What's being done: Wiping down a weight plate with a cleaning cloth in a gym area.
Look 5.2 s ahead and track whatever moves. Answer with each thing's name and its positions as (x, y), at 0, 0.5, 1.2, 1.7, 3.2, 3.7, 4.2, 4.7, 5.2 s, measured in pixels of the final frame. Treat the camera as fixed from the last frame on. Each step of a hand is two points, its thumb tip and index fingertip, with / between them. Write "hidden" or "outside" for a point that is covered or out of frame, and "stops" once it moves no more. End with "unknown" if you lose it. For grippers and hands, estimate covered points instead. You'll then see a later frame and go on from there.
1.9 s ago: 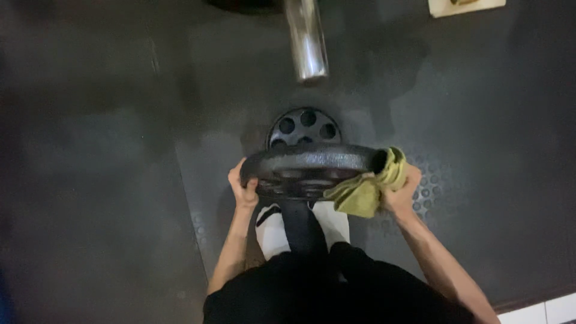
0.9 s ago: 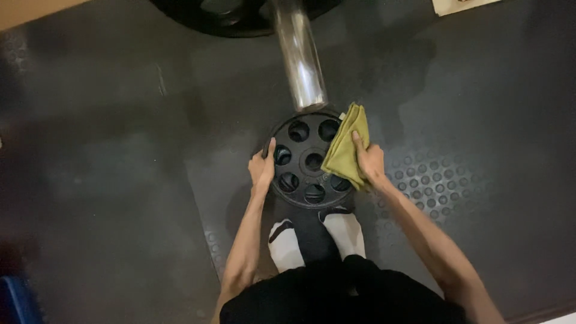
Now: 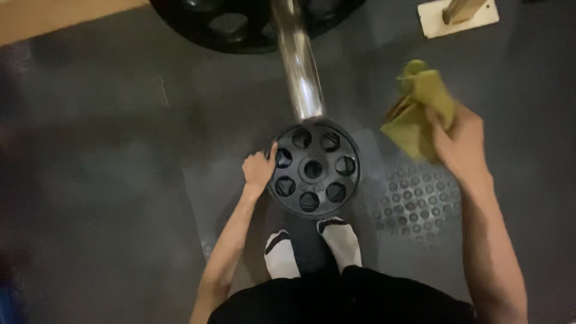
small black weight plate with holes: (313, 168) (302, 133) stops
yellow-green cleaning cloth: (418, 112) (295, 68) (314, 75) (302, 42) (313, 65) outside outside outside outside
large black weight plate with holes: (261, 18) (261, 18) (261, 18) (261, 18) (261, 18) outside outside outside outside
left hand: (276, 145)/(265, 158) (296, 78)/(267, 43) (285, 38)/(236, 33) outside (304, 40)/(296, 53) outside outside outside outside
right hand: (431, 110)/(434, 102) (305, 74)/outside (322, 51)/(341, 8) (289, 5)/(294, 1) (308, 67)/(312, 56) outside outside outside outside

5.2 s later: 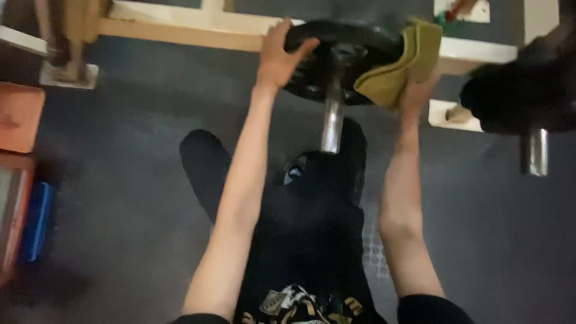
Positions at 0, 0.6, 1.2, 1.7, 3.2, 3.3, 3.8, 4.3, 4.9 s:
yellow-green cleaning cloth: (401, 66) (404, 81) (404, 64) (355, 74) (350, 95) (351, 95) (351, 95) (345, 99) (355, 97)
large black weight plate with holes: (340, 61) (346, 72) (336, 73) (336, 69) (358, 62) (356, 65) (359, 62) (358, 60) (353, 59)
left hand: (315, 44)/(290, 20) (325, 57)/(295, 30) (302, 65)/(283, 50) (292, 47)/(287, 48) (366, 29)/(346, 37) (364, 31)/(344, 43) (367, 30)/(348, 40) (362, 32)/(347, 41) (363, 27)/(348, 36)
right hand: (409, 62)/(427, 52) (420, 78)/(413, 74) (399, 70)/(432, 54) (362, 70)/(370, 61) (360, 82)/(370, 83) (364, 84)/(366, 83) (349, 77)/(370, 76) (353, 83)/(376, 88) (372, 85)/(379, 84)

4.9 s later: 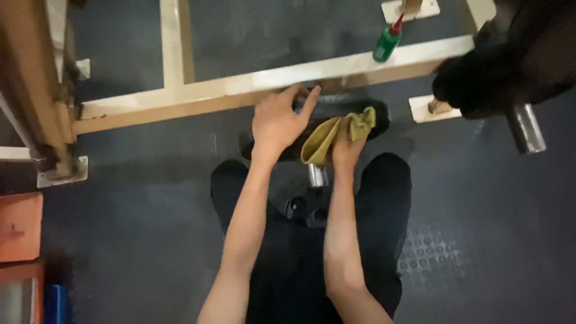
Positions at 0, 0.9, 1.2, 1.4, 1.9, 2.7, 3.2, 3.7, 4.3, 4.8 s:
yellow-green cleaning cloth: (333, 135) (323, 140) (321, 141) (322, 140) (326, 149) (345, 131) (345, 140) (356, 173) (357, 177) (328, 177)
large black weight plate with holes: (315, 129) (307, 134) (308, 136) (310, 135) (313, 136) (306, 135) (315, 168) stops
left hand: (318, 91)/(308, 97) (315, 95)/(304, 103) (317, 97)/(302, 103) (315, 99)/(302, 97) (318, 101)/(307, 101) (313, 111)/(303, 112) (338, 147)/(328, 119) (335, 163)/(335, 149) (329, 171)/(320, 135) (335, 163)/(332, 148)
right hand: (346, 121)/(352, 117) (334, 140)/(341, 133) (323, 135)/(333, 125) (318, 124)/(336, 124) (323, 138)/(343, 122) (342, 140)/(331, 100) (341, 140)/(349, 101) (376, 170)/(380, 147) (377, 158)/(380, 142) (353, 179)/(353, 152)

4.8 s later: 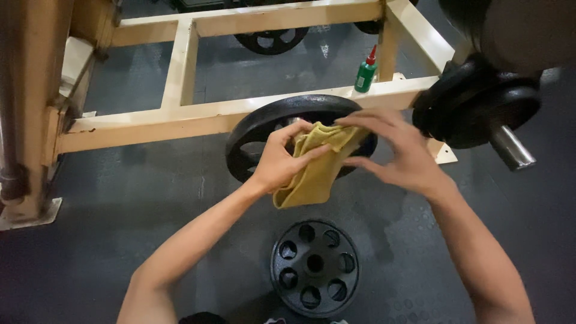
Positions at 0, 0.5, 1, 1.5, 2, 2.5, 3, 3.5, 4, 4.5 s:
yellow-green cleaning cloth: (317, 164) (330, 172) (332, 169) (329, 167) (329, 172) (359, 186) (387, 174) (401, 209) (382, 252) (287, 228)
left hand: (325, 148)/(320, 135) (329, 158)/(329, 143) (329, 145)/(335, 124) (322, 139)/(318, 118) (331, 150)/(326, 129) (332, 158)/(347, 147) (342, 171)/(345, 152) (352, 181)/(370, 170) (341, 235)/(349, 227) (249, 208)/(253, 199)
right hand: (347, 161)/(343, 117) (350, 167)/(338, 141) (368, 144)/(355, 131) (366, 145)/(356, 133) (351, 151)/(345, 134) (408, 146)/(410, 130) (436, 138)/(446, 133) (464, 204)/(464, 194) (448, 271)/(437, 263) (354, 218)/(346, 212)

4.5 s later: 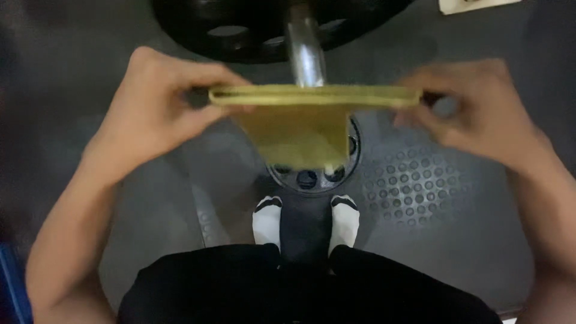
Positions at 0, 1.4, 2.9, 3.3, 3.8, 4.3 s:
yellow-green cleaning cloth: (304, 124) (303, 141) (302, 144) (300, 138) (290, 115) (298, 117)
left hand: (242, 97)/(247, 81) (268, 120)/(266, 114) (278, 165)/(267, 169) (264, 152)/(254, 143) (258, 129)/(259, 109) (253, 108)/(239, 90)
right hand: (406, 106)/(395, 94) (328, 118)/(328, 105) (275, 132)/(265, 128) (299, 119)/(292, 109) (330, 108)/(327, 99) (358, 94)/(341, 71)

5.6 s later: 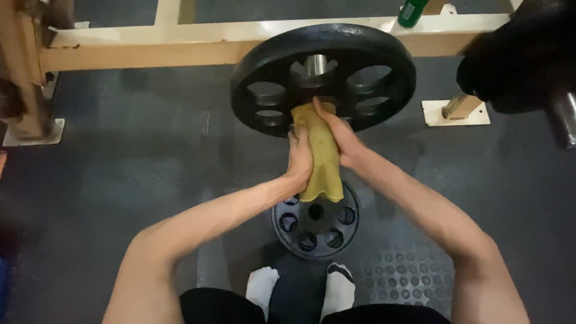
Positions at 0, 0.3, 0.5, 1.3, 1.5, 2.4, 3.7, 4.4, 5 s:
yellow-green cleaning cloth: (320, 153) (320, 155) (319, 168) outside outside outside (429, 206) (506, 185) (427, 142)
large black weight plate with holes: (322, 81) (322, 81) (322, 81) hidden hidden hidden (447, 143) (430, 151) (421, 145)
left hand: (303, 124)/(305, 125) (302, 126)/(299, 126) (302, 136)/(307, 137) outside outside outside (420, 181)/(432, 167) (501, 112)/(464, 101) (470, 93)/(433, 99)
right hand: (320, 104)/(302, 114) (316, 113)/(303, 118) (316, 124)/(301, 128) outside outside outside (448, 199)/(467, 165) (489, 216)/(532, 178) (399, 164)/(434, 138)

